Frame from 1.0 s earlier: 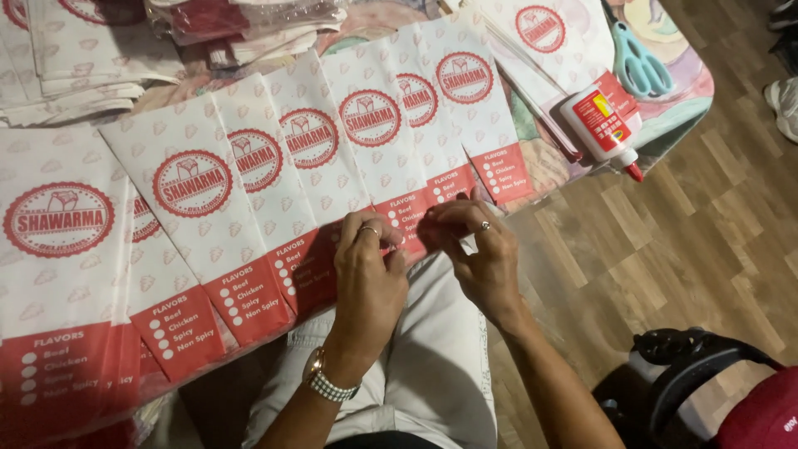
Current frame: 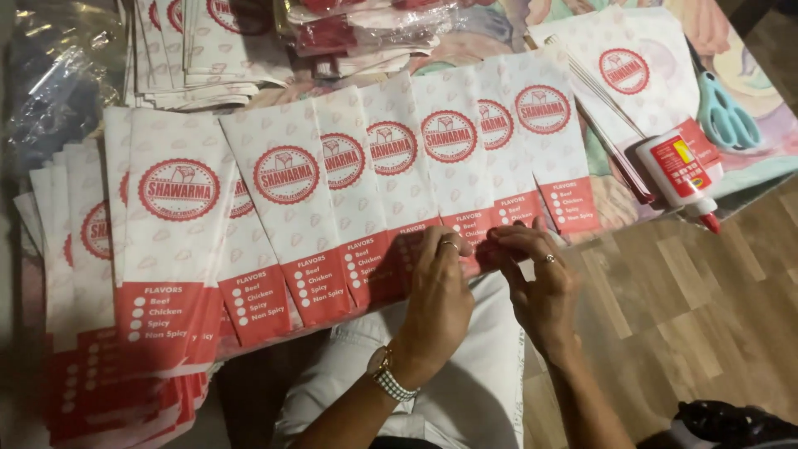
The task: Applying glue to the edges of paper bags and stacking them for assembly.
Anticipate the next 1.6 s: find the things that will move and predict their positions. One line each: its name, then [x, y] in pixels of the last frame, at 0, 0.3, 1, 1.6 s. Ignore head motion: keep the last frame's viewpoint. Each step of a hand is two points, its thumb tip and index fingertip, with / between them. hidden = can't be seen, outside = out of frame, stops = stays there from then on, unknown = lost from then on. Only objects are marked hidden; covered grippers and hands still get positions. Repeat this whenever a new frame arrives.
left hand: [467, 270]/[472, 264] [446, 271]/[452, 263] [418, 286]/[413, 277] [418, 277]/[408, 286]
right hand: [489, 249]/[498, 244] [512, 249]/[508, 237] [439, 292]/[439, 276] [437, 270]/[448, 275]

